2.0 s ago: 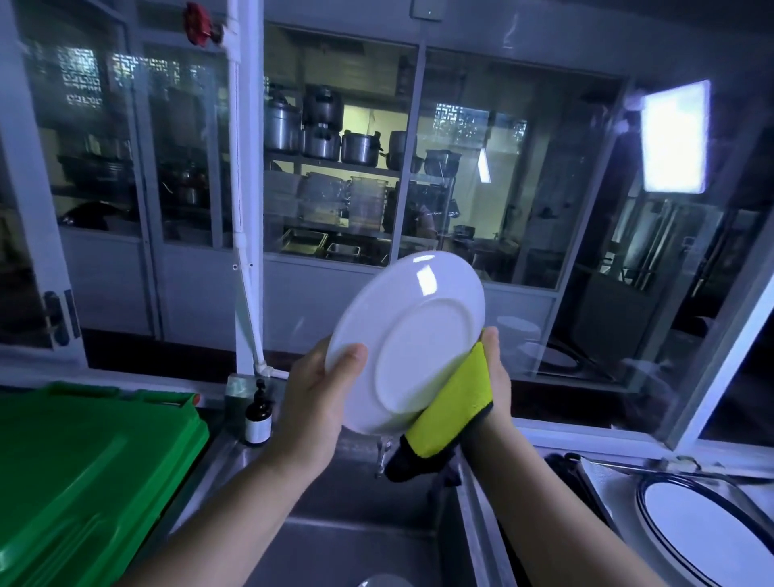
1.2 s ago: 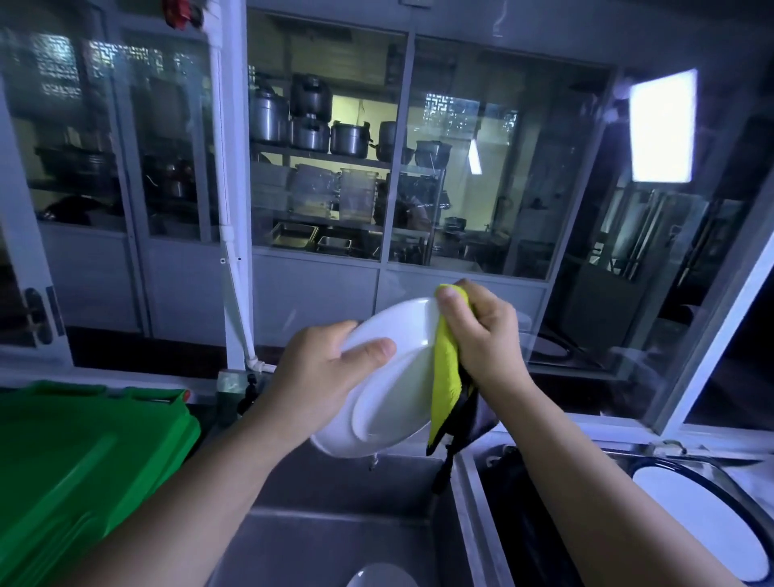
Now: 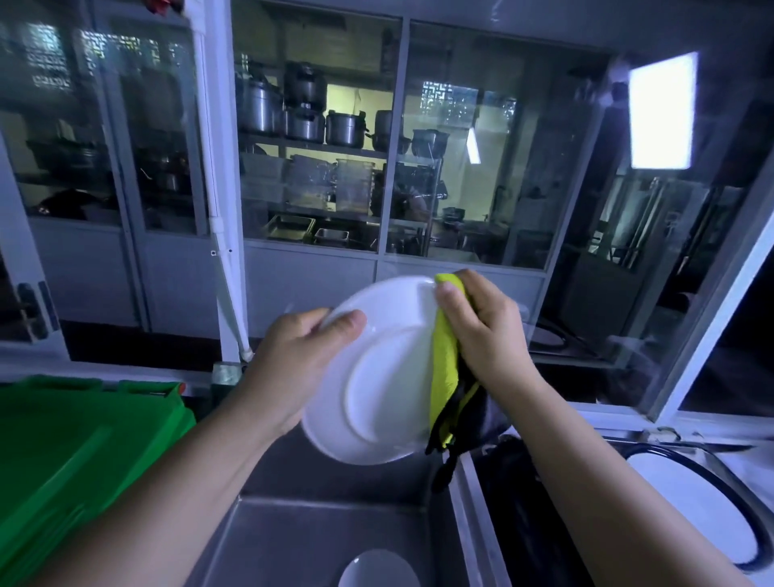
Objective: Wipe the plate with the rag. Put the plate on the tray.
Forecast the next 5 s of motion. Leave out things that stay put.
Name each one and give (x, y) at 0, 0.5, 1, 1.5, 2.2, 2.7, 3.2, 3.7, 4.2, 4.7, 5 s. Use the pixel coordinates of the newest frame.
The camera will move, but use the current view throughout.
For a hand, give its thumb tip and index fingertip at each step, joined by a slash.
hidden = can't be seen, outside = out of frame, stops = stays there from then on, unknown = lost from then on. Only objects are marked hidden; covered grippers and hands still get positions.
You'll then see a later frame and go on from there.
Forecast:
white plate: (387, 370) (414, 352) (449, 354) (440, 369) (428, 367) (530, 407) outside outside outside outside outside
yellow-green rag with black trim: (450, 369) (461, 373) (501, 432) (526, 401) (481, 428) (533, 449) outside outside outside outside outside
left hand: (362, 313)/(364, 341) (366, 313)/(379, 323) (390, 306)/(409, 313) (367, 326)/(383, 326) (365, 338)/(380, 345) (485, 385)/(494, 398) outside/(740, 547) outside outside outside outside
right hand: (439, 283)/(449, 310) (458, 330)/(476, 300) (491, 393)/(481, 366) (535, 364)/(512, 318) (484, 393)/(469, 359) (515, 484)/(511, 425) outside outside outside outside outside

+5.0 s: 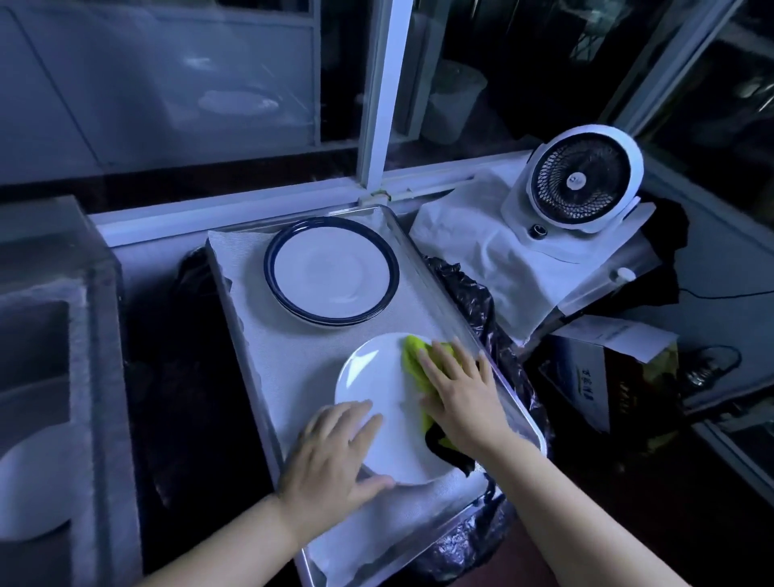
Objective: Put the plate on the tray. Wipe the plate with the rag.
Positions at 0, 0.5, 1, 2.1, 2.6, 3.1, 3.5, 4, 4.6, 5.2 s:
white plate: (34, 482) (34, 482) (34, 482) (34, 482) (27, 472) outside outside hidden hidden hidden
yellow-green rag with black trim: (428, 387) (411, 381) (377, 448) outside outside outside outside outside hidden hidden
left hand: (394, 481)/(372, 422) (366, 480)/(328, 411) (324, 478)/(296, 412) outside outside outside unknown
right hand: (420, 390)/(418, 341) (357, 393)/(337, 355) (389, 466)/(359, 436) outside outside outside outside unknown

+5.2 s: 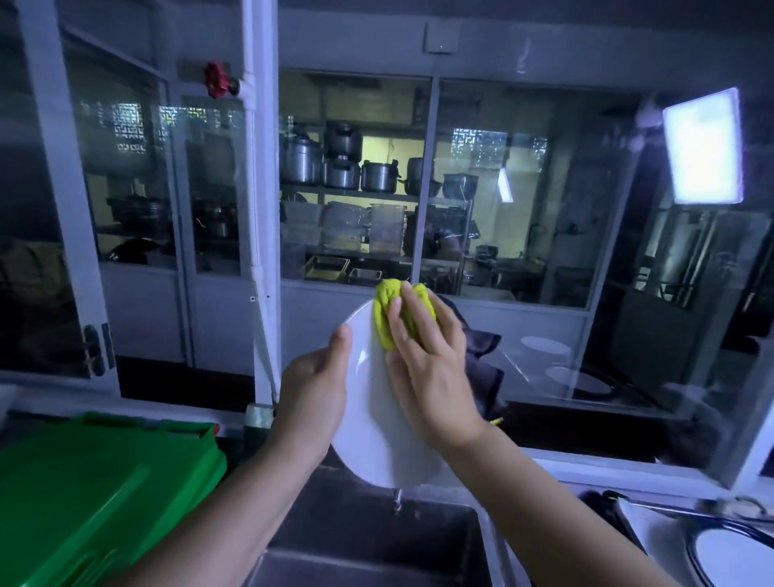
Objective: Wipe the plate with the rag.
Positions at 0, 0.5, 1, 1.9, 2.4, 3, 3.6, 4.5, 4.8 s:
white plate: (385, 390) (367, 390) (371, 429) (377, 430) (387, 341) (397, 415) (397, 398) (406, 401) (406, 365)
yellow-green rag with black trim: (417, 321) (415, 384) (427, 398) (443, 406) (421, 405) (462, 427) (443, 374) (491, 392) (470, 482)
left hand: (342, 321)/(334, 390) (337, 345)/(320, 386) (367, 359)/(320, 395) (389, 353)/(336, 378) (315, 337)/(337, 334) (358, 343)/(381, 370) (343, 357)/(358, 400) (339, 350)/(368, 361) (319, 326)/(343, 333)
right hand: (392, 341)/(394, 297) (417, 324)/(419, 301) (394, 363)/(385, 335) (421, 354)/(412, 335) (460, 351)/(455, 341) (462, 359)/(455, 342) (451, 373)/(454, 328) (487, 353)/(473, 309) (458, 365)/(462, 344)

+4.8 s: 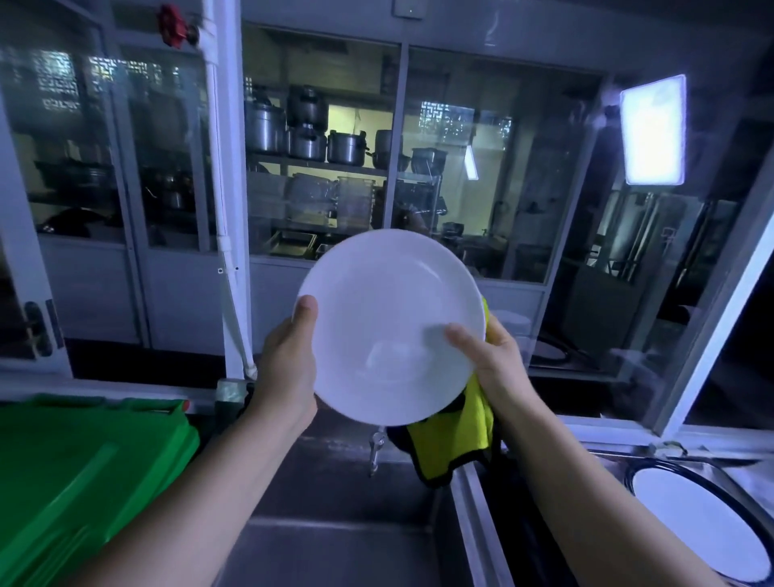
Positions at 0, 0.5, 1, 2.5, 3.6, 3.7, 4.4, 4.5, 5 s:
white plate: (391, 327) (371, 332) (379, 331) (382, 391) (391, 385) (390, 387) (382, 335) (384, 351) (394, 384)
yellow-green rag with black trim: (453, 430) (406, 349) (393, 383) (412, 364) (441, 364) (440, 370) (421, 396) (436, 403) (448, 382)
left hand: (305, 289)/(330, 295) (357, 295)/(379, 317) (325, 304)/(343, 313) (372, 332)/(364, 367) (403, 335)/(384, 356) (404, 333)/(379, 363) (350, 343)/(358, 337) (346, 350)/(358, 336) (379, 330)/(384, 346)
right hand: (442, 325)/(446, 305) (410, 358)/(398, 329) (379, 390)/(370, 368) (381, 315)/(363, 291) (416, 297)/(401, 281) (402, 296)/(385, 286) (456, 314)/(436, 319) (457, 304)/(441, 311) (420, 294)/(403, 276)

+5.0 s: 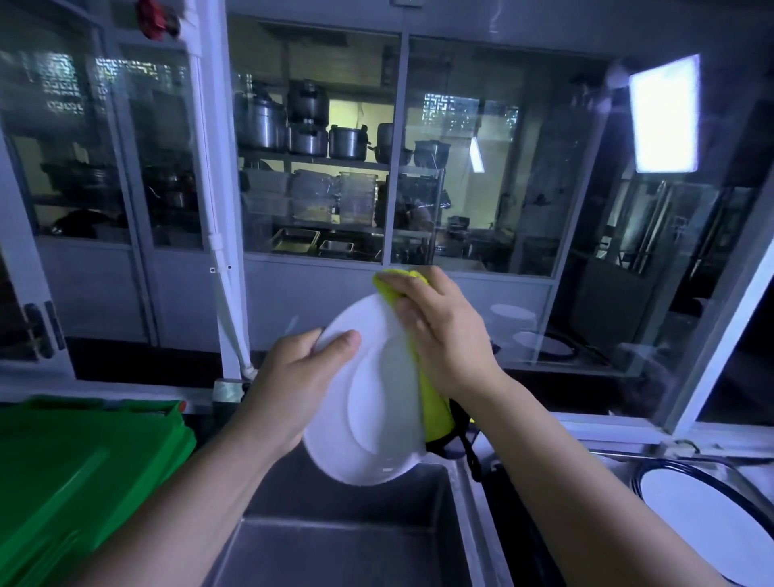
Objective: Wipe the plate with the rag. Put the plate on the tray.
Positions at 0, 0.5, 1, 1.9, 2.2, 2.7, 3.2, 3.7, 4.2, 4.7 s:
white plate: (373, 390) (379, 330) (417, 364) (382, 365) (391, 359) (410, 425) (485, 446) outside outside outside
yellow-green rag with black trim: (432, 387) (435, 411) (437, 395) (449, 459) (407, 423) (460, 460) (530, 555) outside outside outside
left hand: (354, 333)/(362, 350) (316, 290)/(334, 286) (362, 328)/(379, 332) (314, 333)/(333, 336) (325, 354)/(377, 366) (363, 388)/(375, 401) (434, 407)/(454, 428) (769, 539)/(758, 542) outside outside
right hand: (401, 293)/(384, 273) (445, 358)/(453, 316) (433, 417)/(408, 382) (452, 408)/(444, 363) (383, 455)/(350, 422) (445, 396)/(434, 368) (539, 505)/(509, 474) outside outside outside

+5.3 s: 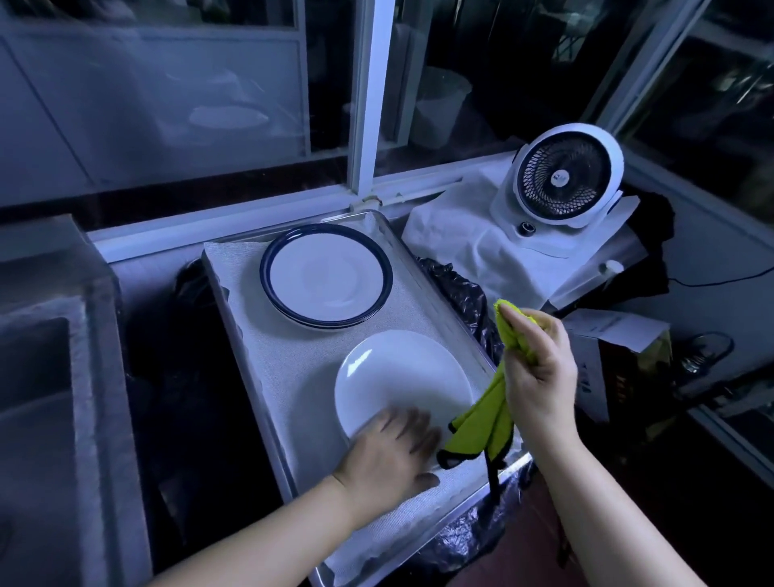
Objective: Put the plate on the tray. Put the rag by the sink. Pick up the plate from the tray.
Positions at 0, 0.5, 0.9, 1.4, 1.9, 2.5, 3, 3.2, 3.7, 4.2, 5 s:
yellow-green rag with black trim: (490, 405) (405, 370) (375, 401) (381, 427) (178, 486) hidden hidden hidden hidden outside outside
left hand: (432, 493)/(427, 445) (371, 495)/(325, 413) (378, 481)/(316, 403) (354, 396)/(353, 353) (204, 415)/(202, 395) outside unknown
right hand: (514, 356)/(507, 304) (370, 384)/(375, 333) (363, 452)/(345, 405) (380, 429)/(382, 394) (252, 422)/(234, 411) unknown

